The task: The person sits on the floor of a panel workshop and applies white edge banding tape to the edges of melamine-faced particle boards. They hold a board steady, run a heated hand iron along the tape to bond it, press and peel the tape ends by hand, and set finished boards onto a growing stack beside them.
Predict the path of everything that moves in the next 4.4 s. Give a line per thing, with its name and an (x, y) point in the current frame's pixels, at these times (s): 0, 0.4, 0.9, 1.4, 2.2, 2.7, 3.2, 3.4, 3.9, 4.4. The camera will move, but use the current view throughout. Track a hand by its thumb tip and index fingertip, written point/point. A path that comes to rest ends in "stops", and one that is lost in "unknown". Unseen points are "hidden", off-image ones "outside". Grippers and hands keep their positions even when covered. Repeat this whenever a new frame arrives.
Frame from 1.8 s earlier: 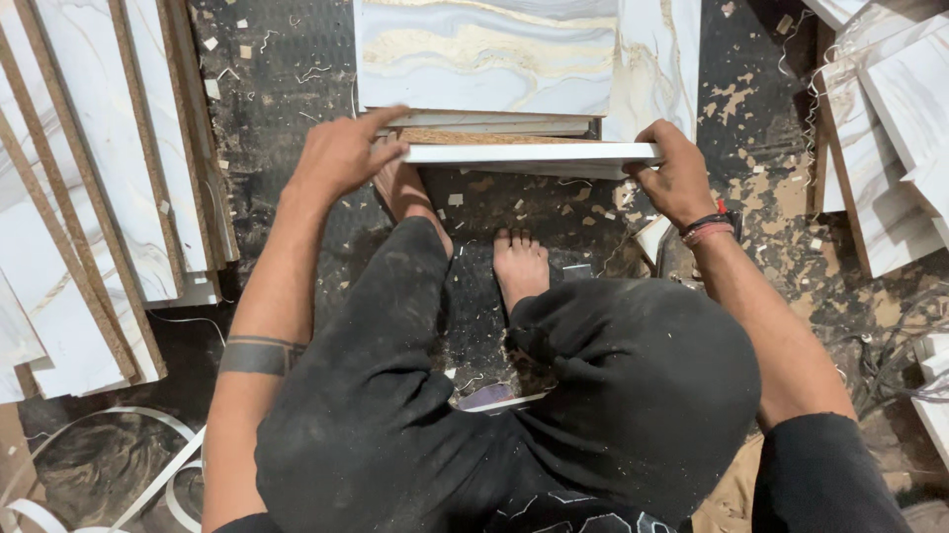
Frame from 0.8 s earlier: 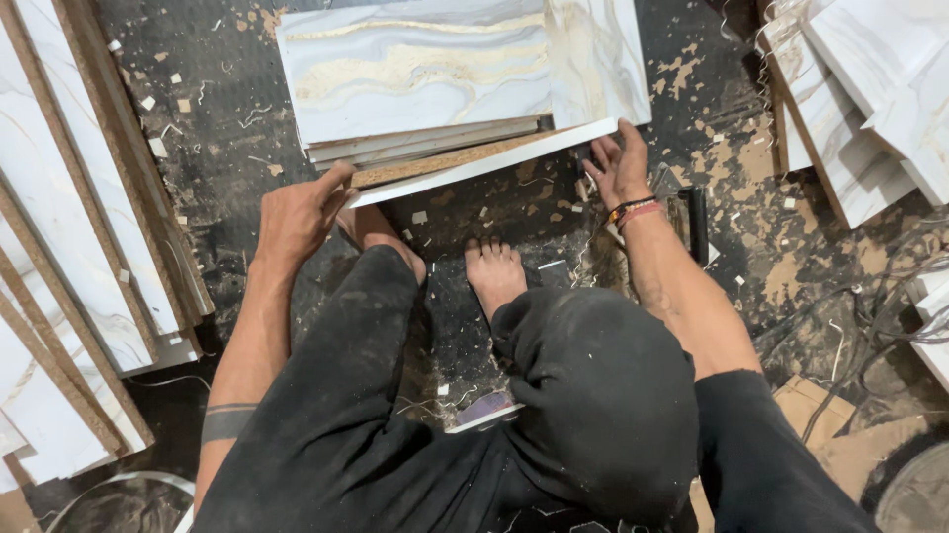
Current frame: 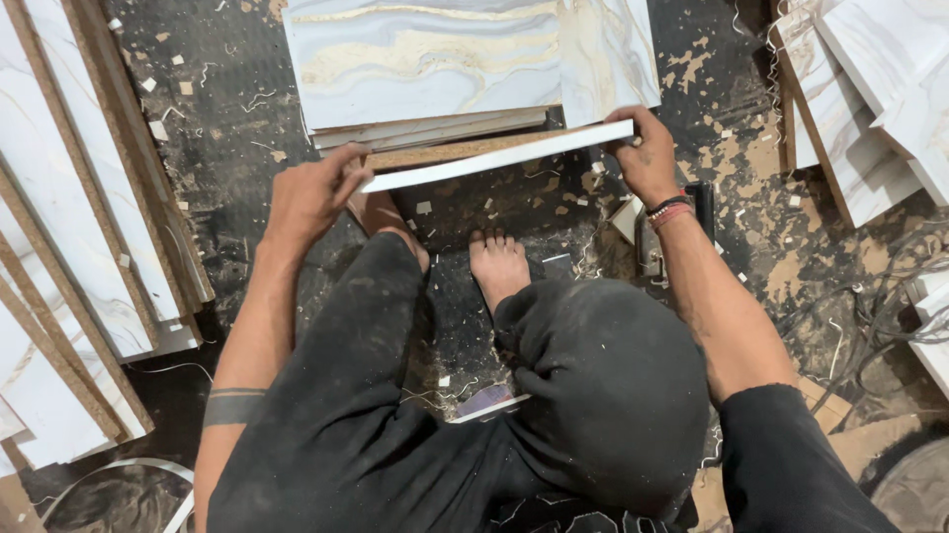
marble-patterned board with grey veins: (489, 150) (478, 152) (499, 147) (514, 142) (508, 143) (509, 145) (479, 150) (494, 149) (503, 146) (423, 155)
white edge banding tape: (408, 178) (390, 153) (453, 139) (371, 178) (365, 181) (357, 186) (340, 206) (345, 202) (343, 204) (282, 222)
metal hand iron with black handle: (682, 230) (682, 230) (682, 230) (682, 230) (685, 174) (622, 131) (514, 130) (581, 127) (608, 131) (428, 143)
left hand: (367, 173)/(360, 150) (367, 169)/(361, 144) (453, 159)/(442, 119) (495, 147)/(493, 142) (490, 143)/(486, 139) (490, 141)/(486, 138) (450, 154)/(453, 147) (449, 155)/(452, 147) (460, 142)/(450, 139) (387, 151)/(387, 138)
right hand: (608, 141)/(610, 121) (588, 138)/(589, 115) (587, 136)/(587, 118) (624, 129)/(635, 104) (728, 123)/(717, 156) (647, 60)/(658, 82) (531, 67)/(556, 84) (612, 61)/(624, 77) (636, 59)/(651, 69) (449, 73)/(483, 81)

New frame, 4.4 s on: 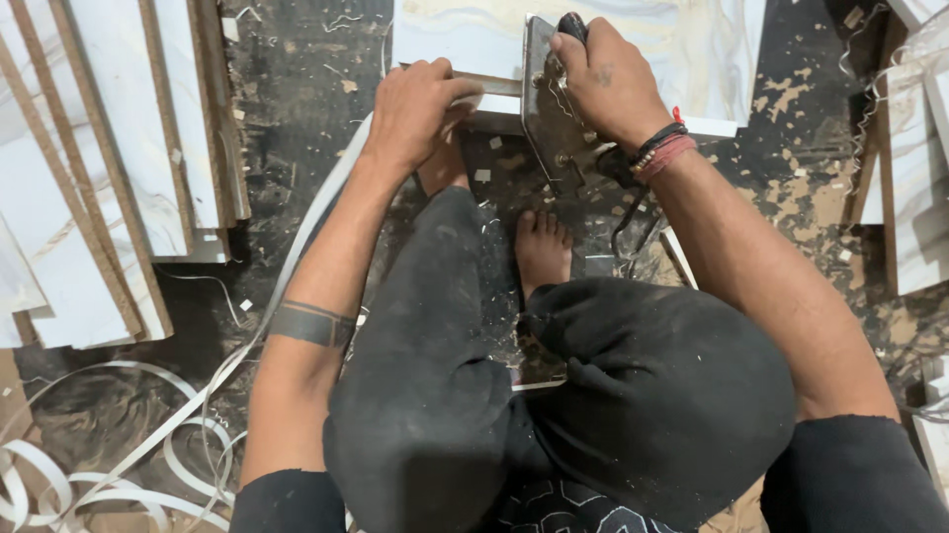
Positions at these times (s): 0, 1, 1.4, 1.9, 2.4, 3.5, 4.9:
marble-patterned board with grey veins: (507, 120) (556, 126) (465, 117) (470, 120) (469, 112) (467, 121) (576, 130)
white edge banding tape: (348, 155) (482, 103) (316, 219) (336, 188) (341, 181) (358, 176) (469, 99)
metal hand iron with black handle: (564, 107) (686, 132) (489, 110) (459, 113) (446, 118) (457, 115) (700, 420)
left hand: (472, 108)/(476, 93) (465, 108)/(463, 91) (446, 95)/(441, 83) (456, 91)/(446, 87) (464, 86)/(452, 87) (451, 85)/(461, 86) (441, 95)/(440, 83)
right hand: (562, 39)/(589, 57) (701, 72)/(709, 90) (506, 38)/(535, 56) (495, 26)/(522, 42) (496, 20)/(519, 37) (495, 29)/(526, 46) (686, 368)/(688, 367)

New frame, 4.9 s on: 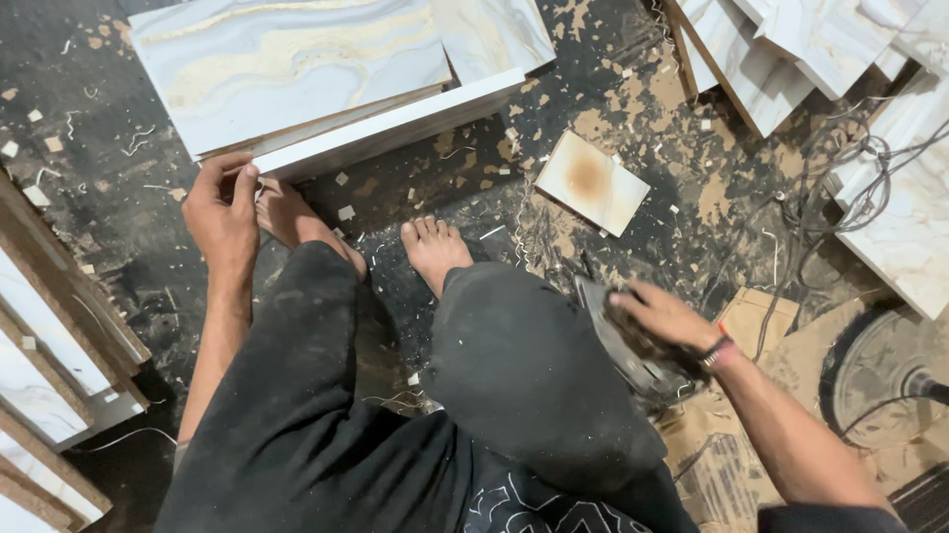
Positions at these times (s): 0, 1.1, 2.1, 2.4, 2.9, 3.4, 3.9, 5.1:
marble-patterned board with grey veins: (397, 136) (383, 136) (376, 142) (383, 149) (395, 140) (398, 140) (400, 137) (390, 115)
white edge banding tape: (282, 157) (218, 268) (224, 234) (220, 233) (222, 224) (223, 228) (228, 227) (82, 216)
metal hand iron with black handle: (635, 338) (585, 178) stops
left hand: (250, 167)/(245, 156) (276, 174)/(265, 155) (338, 175)/(308, 122) (336, 183)/(307, 135) (319, 178)/(306, 139) (308, 178)/(306, 140) (305, 169)/(312, 129) (321, 127)/(304, 91)
right hand: (614, 294)/(621, 290) (400, 66)/(406, 17) (389, 107)/(387, 83) (320, 119)/(366, 128) (451, 22)/(474, 65) (343, 170)/(341, 118) (464, 130)/(457, 88) (436, 124)/(438, 92)

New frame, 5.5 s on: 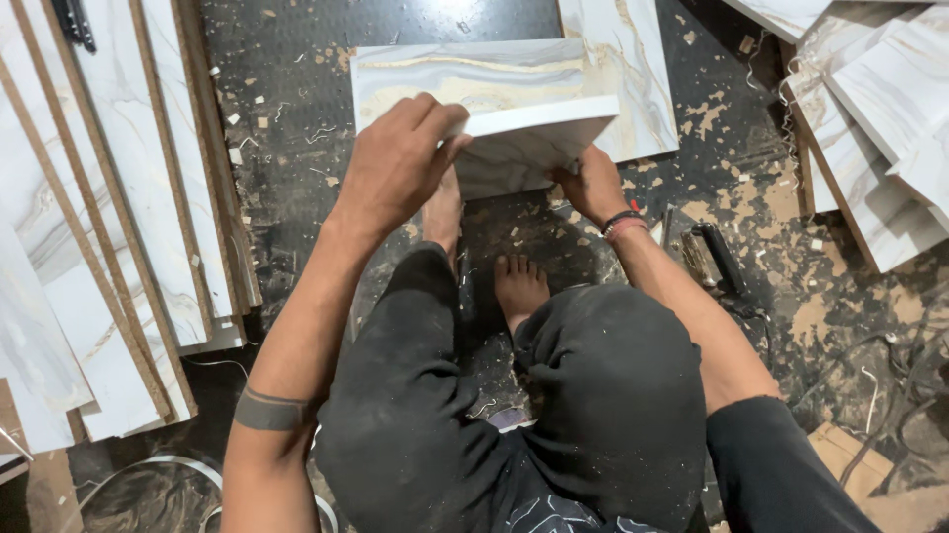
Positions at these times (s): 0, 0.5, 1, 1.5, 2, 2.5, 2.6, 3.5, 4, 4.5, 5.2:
marble-patterned board with grey veins: (522, 148) (515, 146) (512, 149) (509, 154) (514, 149) (514, 153) (509, 155) (481, 173) (483, 173) (467, 185) (486, 174)
white edge banding tape: (482, 124) (464, 118) (465, 121) (464, 125) (467, 122) (472, 127) (473, 124) (266, 463) (354, 240) (222, 497) (337, 236)
metal hand iron with black handle: (700, 259) (700, 259) (686, 258) (705, 139) (683, 119) (615, 114) (589, 116) (453, 143) (453, 149) (460, 146) (450, 148)
left hand: (466, 139)/(457, 117) (455, 130)/(451, 107) (455, 132)/(450, 110) (456, 136)/(451, 113) (461, 133)/(456, 111) (463, 136)/(458, 115) (463, 135)/(458, 114) (461, 121)/(465, 134) (464, 119)/(465, 129) (466, 92)/(446, 91) (466, 162)/(455, 124)
right hand: (550, 174)/(557, 149) (628, 180)/(642, 154) (686, 224)/(691, 233) (761, 40)/(750, 81) (728, 1)/(735, 42) outside/(665, 19) outside/(635, 19) (467, 24)/(510, 43) (477, 22)/(520, 38) (478, 22)/(524, 31) (477, 26)/(519, 40)

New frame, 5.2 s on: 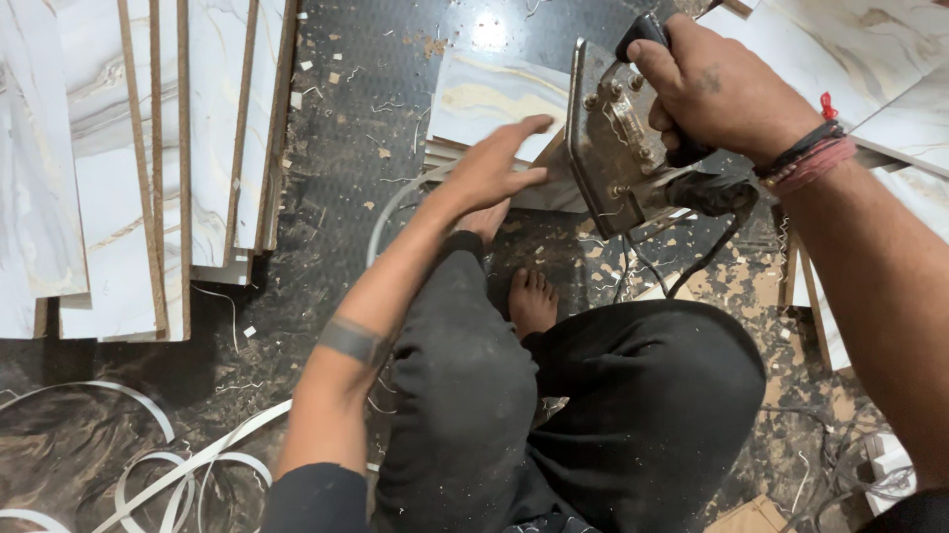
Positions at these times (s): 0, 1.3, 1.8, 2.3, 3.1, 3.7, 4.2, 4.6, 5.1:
marble-patterned board with grey veins: (555, 185) (570, 185) (613, 171) (607, 175) (607, 165) (614, 170) (656, 164) (628, 164) (658, 167)
white edge banding tape: (397, 200) (397, 200) (550, 142) (529, 136) (436, 186) (453, 172) stops
metal hand iron with black handle: (623, 133) (639, 136) (759, 399) (687, 376) (704, 299) stops
left hand: (542, 168)/(540, 133) (541, 165)/(540, 152) (548, 169)/(546, 147) (558, 148)/(560, 116) (549, 164)/(551, 146) (554, 169)/(552, 155) (551, 178)/(549, 161) (554, 166)/(557, 148) (559, 187)/(575, 157)
right hand: (637, 50)/(659, 74) (629, 56)/(647, 58) (755, 368)/(760, 360) (708, 332)/(710, 331) (615, 111)/(629, 68) (573, 78)/(577, 46) (480, 99)/(501, 86) (643, 106)/(638, 104) (531, 188)/(491, 186)

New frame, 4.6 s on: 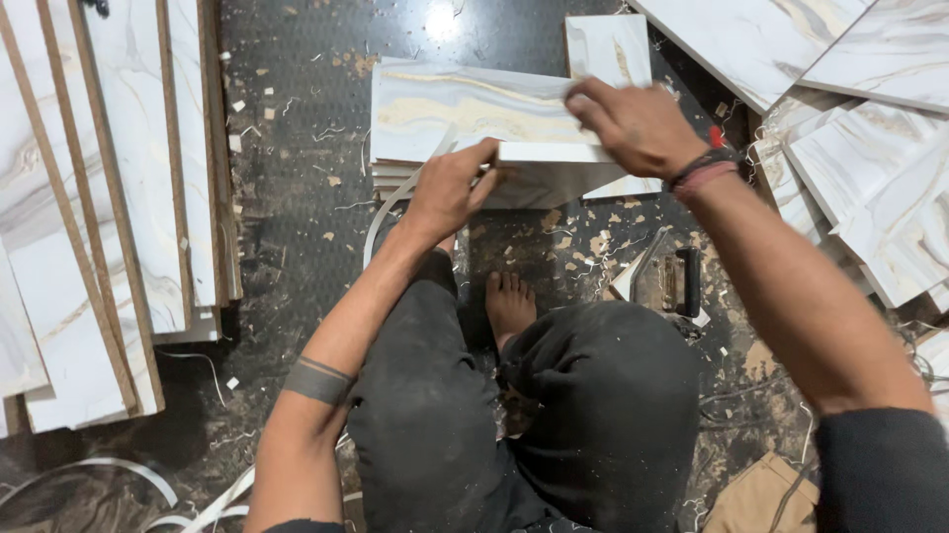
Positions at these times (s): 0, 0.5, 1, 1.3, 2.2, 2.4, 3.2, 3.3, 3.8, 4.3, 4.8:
marble-patterned board with grey veins: (552, 173) (571, 174) (631, 281) (747, 254) (655, 85) stops
white edge banding tape: (397, 195) (397, 195) (397, 195) (413, 181) (426, 172) (442, 171) (423, 162) (380, 128) (458, 106) (557, 151) (554, 143)
marble-patterned board with gold veins: (467, 107) (467, 107) (467, 107) (467, 107) (467, 107) (467, 107) (465, 137) (492, 123) (565, 181) (546, 172) (547, 172)
left hand: (497, 173)/(497, 155) (502, 196)/(513, 163) (491, 240)/(502, 221) (402, 205)/(386, 175) (433, 209)/(434, 188) (442, 205)/(444, 185) (430, 188)/(425, 218) (376, 151)/(390, 195) (419, 131)/(426, 120) (528, 164)/(530, 142) (522, 160)/(517, 136)
right hand: (572, 100)/(571, 95) (458, 215)/(424, 215) (661, 313)/(669, 288) (745, 326)/(770, 302) (609, 165)/(628, 154) (552, 188)/(583, 152) (539, 201)/(523, 180) (570, 169)/(560, 153) (623, 146)/(624, 123) (591, 168)/(601, 129) (607, 152)/(611, 127)

